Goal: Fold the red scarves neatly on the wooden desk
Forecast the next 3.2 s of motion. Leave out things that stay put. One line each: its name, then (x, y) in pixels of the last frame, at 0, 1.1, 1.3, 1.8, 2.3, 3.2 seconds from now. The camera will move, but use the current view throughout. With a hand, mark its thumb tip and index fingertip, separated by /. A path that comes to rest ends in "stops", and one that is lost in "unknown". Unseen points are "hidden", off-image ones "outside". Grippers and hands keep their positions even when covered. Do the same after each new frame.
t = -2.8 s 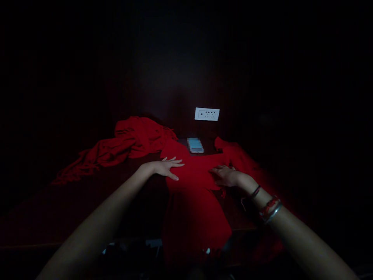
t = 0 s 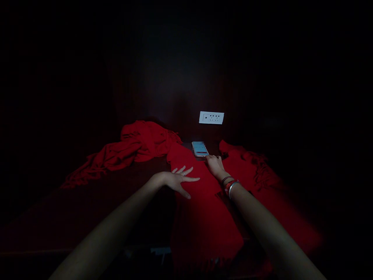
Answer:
left hand: (189, 201)/(197, 180) (182, 174)/(173, 163) (188, 184)/(182, 167) (187, 191)/(182, 166) stops
right hand: (207, 160)/(206, 161) (199, 173)/(202, 166) (202, 172)/(202, 166) (191, 178)/(187, 169) (219, 172)/(219, 165) (198, 171)/(200, 168)

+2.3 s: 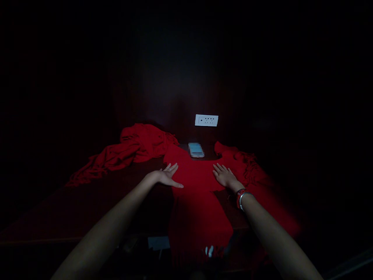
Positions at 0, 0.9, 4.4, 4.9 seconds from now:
red fringed scarf: (196, 191) (197, 193) (218, 159) (204, 185)
left hand: (183, 189)/(178, 166) (184, 188)/(180, 167) (168, 127)/(169, 119) (184, 166)/(184, 163)
right hand: (213, 171)/(213, 165) (193, 170)/(195, 167) unknown

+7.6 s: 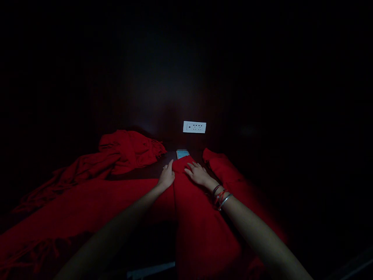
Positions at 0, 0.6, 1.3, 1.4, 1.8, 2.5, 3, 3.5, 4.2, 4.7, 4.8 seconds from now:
red fringed scarf: (194, 194) (190, 200) (189, 197) (189, 197) (186, 200) (186, 204) (184, 200) (179, 202) (182, 204) stops
left hand: (173, 170)/(173, 160) (174, 175)/(179, 168) (181, 164)/(180, 164) (180, 165)/(180, 165) (149, 170)/(145, 161) (138, 145)/(140, 139) (72, 166)/(73, 166) (10, 150)/(12, 151) (176, 201)/(181, 190) (169, 193)/(177, 185) (169, 194)/(176, 186)
right hand: (184, 172)/(186, 166) (190, 177)/(189, 171) (196, 175)/(192, 172) (198, 175)/(194, 171) (189, 178)/(186, 178) (185, 184)/(185, 174) (173, 185)/(176, 178) (199, 184)/(197, 181) (209, 214)/(192, 212) (203, 242)/(188, 224) (202, 254)/(190, 243)

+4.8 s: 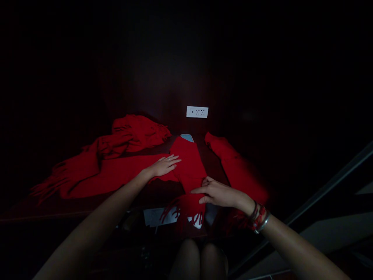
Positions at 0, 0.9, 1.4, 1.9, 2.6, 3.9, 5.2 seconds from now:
left hand: (176, 166)/(181, 161) (167, 166)/(170, 160) (183, 169)/(185, 162) (181, 168)/(184, 162) (173, 160)/(175, 157) (165, 173)/(166, 162) (176, 170)/(174, 162)
right hand: (201, 199)/(193, 194) (213, 190)/(201, 181) (217, 189)/(205, 183) (218, 190)/(204, 179) (205, 181)/(200, 176) (206, 169)/(202, 164) (202, 174)/(194, 166)

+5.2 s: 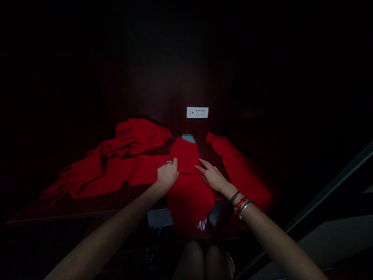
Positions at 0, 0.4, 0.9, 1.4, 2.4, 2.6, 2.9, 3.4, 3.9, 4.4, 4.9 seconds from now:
left hand: (176, 171)/(175, 163) (163, 169)/(168, 161) (169, 176)/(175, 165) (179, 162)/(173, 155) (174, 177)/(173, 168) (169, 177)/(172, 172) (174, 175)/(173, 171) (172, 173)/(175, 167) (173, 155)/(173, 153) stops
right hand: (203, 174)/(194, 166) (214, 171)/(202, 164) (202, 172)/(193, 166) (194, 160)/(198, 152) (181, 168)/(181, 159) (181, 170)/(181, 161) (185, 165)/(184, 157) (190, 164)/(190, 156) (177, 175)/(175, 173) (176, 176)/(175, 176) (168, 177)/(169, 178)

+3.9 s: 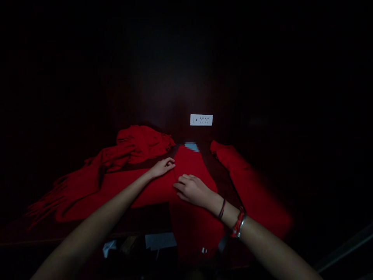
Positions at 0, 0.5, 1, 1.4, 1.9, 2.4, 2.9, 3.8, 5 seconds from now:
left hand: (174, 166)/(175, 163) (174, 166)/(177, 165) (173, 164)/(176, 163) (179, 179)/(178, 167) (187, 187)/(186, 172) (186, 189)/(187, 172) (190, 211)/(202, 203) (198, 212)/(210, 205) (179, 176)/(176, 165)
right hand: (178, 191)/(176, 187) (178, 192)/(176, 191) (169, 192)/(170, 193) (192, 200)/(187, 187) (200, 168)/(203, 161) (203, 164)/(207, 157) (206, 170)/(205, 160) (201, 161)/(201, 157) (188, 175)/(188, 164)

